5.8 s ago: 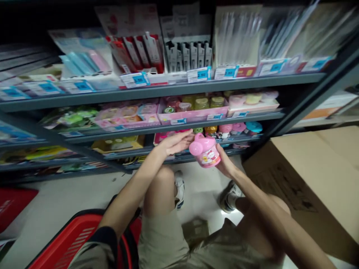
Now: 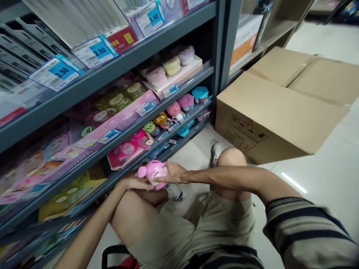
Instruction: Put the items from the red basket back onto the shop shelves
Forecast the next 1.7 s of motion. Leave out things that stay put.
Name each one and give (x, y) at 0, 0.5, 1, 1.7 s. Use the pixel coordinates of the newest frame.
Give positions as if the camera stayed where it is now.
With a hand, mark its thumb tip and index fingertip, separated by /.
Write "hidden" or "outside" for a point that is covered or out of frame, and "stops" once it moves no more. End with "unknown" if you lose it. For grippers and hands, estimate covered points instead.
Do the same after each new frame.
pink watering-can-shaped toy tub: (155, 173) (153, 173) (149, 172) (152, 155)
left hand: (153, 191)/(153, 189) (151, 192)/(155, 187) (150, 188)/(150, 188) (143, 160)/(153, 162)
right hand: (152, 182)/(166, 166) (151, 184)/(164, 165) (148, 182)/(160, 164) (148, 158)/(164, 154)

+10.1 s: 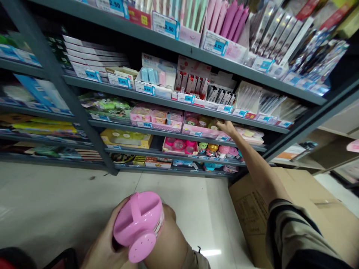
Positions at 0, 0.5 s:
small yellow-green jar: (215, 124) (216, 143)
right hand: (216, 120)/(218, 119) (223, 140)/(220, 139)

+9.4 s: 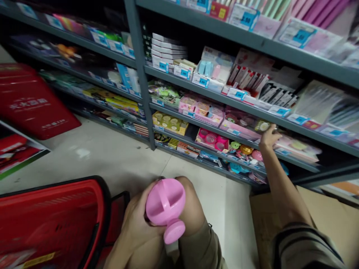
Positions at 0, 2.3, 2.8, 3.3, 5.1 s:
pink watering-can-shaped toy tub: (166, 205) (160, 200) (178, 138) (163, 147) (156, 154)
left hand: (172, 219)/(159, 182) (163, 213)/(154, 178) (175, 133)/(173, 131) (155, 141)/(163, 142) (148, 144)/(162, 146)
right hand: (277, 125)/(275, 128) (199, 188)/(196, 183) (188, 132)/(186, 127) (169, 141)/(167, 145) unknown

